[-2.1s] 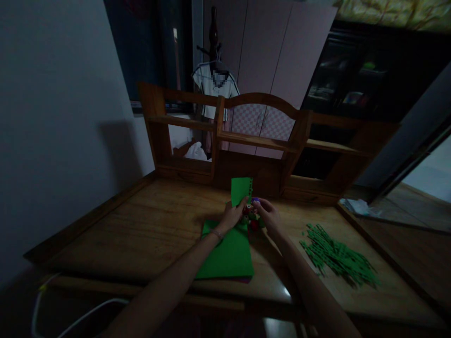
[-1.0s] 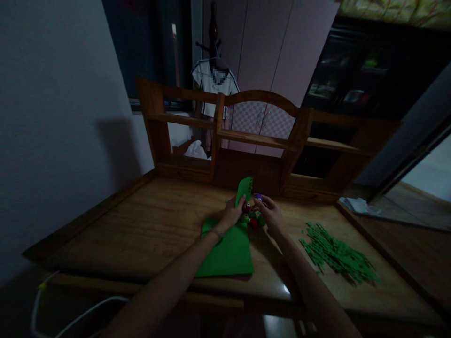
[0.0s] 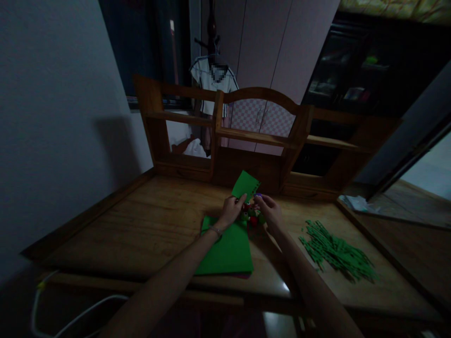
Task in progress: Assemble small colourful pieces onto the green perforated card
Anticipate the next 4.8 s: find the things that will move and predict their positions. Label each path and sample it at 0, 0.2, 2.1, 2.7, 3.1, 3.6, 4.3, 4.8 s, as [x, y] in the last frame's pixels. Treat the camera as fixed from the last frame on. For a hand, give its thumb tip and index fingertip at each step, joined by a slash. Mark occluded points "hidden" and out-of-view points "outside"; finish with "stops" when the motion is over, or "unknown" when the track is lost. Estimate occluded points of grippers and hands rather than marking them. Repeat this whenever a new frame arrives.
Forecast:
small purple craft punch: [259, 196] [259, 196] [256, 197] [257, 197] [257, 198] [255, 198] [251, 202] [251, 202]
right hand: [259, 198]/[256, 196] [259, 199]/[256, 196] [257, 199]/[254, 195] [258, 199]/[255, 196] [258, 199]/[254, 196] [257, 199]/[252, 198] [251, 205]/[249, 206] [251, 205]/[249, 205]

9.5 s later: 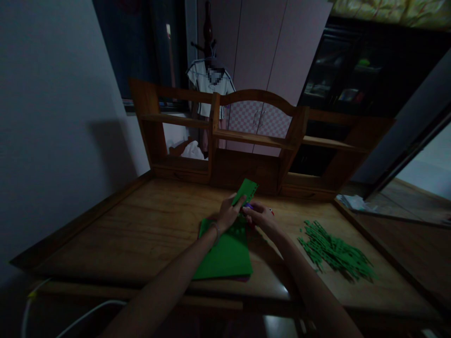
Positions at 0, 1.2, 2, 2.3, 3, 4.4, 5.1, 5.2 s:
small purple craft punch: [248, 207] [248, 207] [248, 206] [249, 206] [251, 206] [259, 202] stops
right hand: [246, 209]/[246, 211] [246, 211]/[246, 209] [247, 209]/[247, 210] [247, 209]/[247, 210] [249, 208]/[249, 208] [267, 196]/[258, 205] [267, 197]/[261, 208] [263, 198]/[260, 204]

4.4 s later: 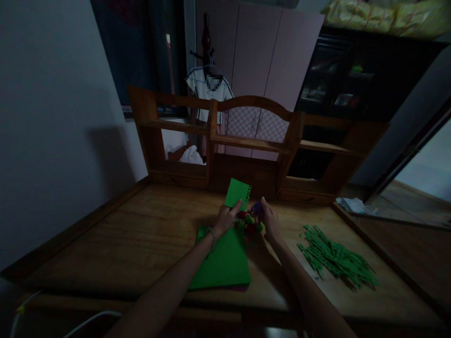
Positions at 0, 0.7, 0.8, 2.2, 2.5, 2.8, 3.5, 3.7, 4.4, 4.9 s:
green perforated card: [238, 193] [239, 195] [238, 194] [246, 195] [247, 195] stops
small purple craft punch: [257, 207] [260, 210] [260, 209] [270, 211] stops
left hand: [240, 203]/[236, 215] [243, 205]/[238, 219] [243, 204]/[238, 217] [237, 200]/[237, 205] [238, 200]/[238, 202] [239, 201]/[238, 203] [248, 209]/[247, 209] [249, 212]/[247, 204] [251, 213]/[250, 209] [248, 209]/[248, 210]

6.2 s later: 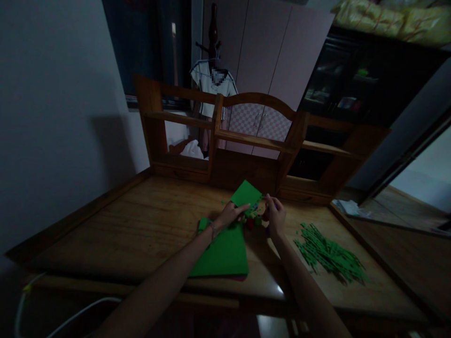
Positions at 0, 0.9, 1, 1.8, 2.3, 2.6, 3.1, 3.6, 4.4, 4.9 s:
green perforated card: [246, 195] [230, 187] [230, 188] [229, 187] [234, 189] [241, 193] [237, 187] [240, 188] stops
small purple craft punch: hidden [280, 203] [278, 203] [272, 202] [264, 204] [265, 204] [265, 201] [262, 199] [255, 200] [253, 202]
left hand: [250, 205]/[246, 213] [240, 195]/[239, 207] [239, 195]/[238, 206] [238, 195]/[237, 204] [243, 199]/[239, 206] [246, 201]/[243, 208] [242, 197]/[243, 206] [244, 198]/[245, 207] stops

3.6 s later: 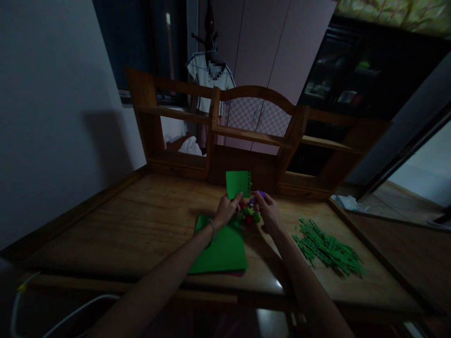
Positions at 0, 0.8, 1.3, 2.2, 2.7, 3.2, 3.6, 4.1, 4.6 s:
small purple craft punch: [261, 195] [253, 196] [252, 198] [251, 201] [251, 199] [251, 200] [250, 201] stops
left hand: [243, 194]/[244, 203] [245, 196]/[245, 201] [244, 195]/[245, 200] [244, 195]/[244, 198] [245, 195]/[244, 202] [245, 195]/[245, 198] [244, 196]/[245, 199] [243, 206]/[245, 198] [241, 207]/[244, 199]
right hand: [260, 194]/[254, 198] [259, 195]/[251, 199] [257, 196]/[250, 202] [247, 202]/[248, 203] [248, 201]/[248, 203] [247, 201]/[248, 203] [246, 202]/[247, 204] [245, 205]/[247, 205] [244, 206]/[245, 206]

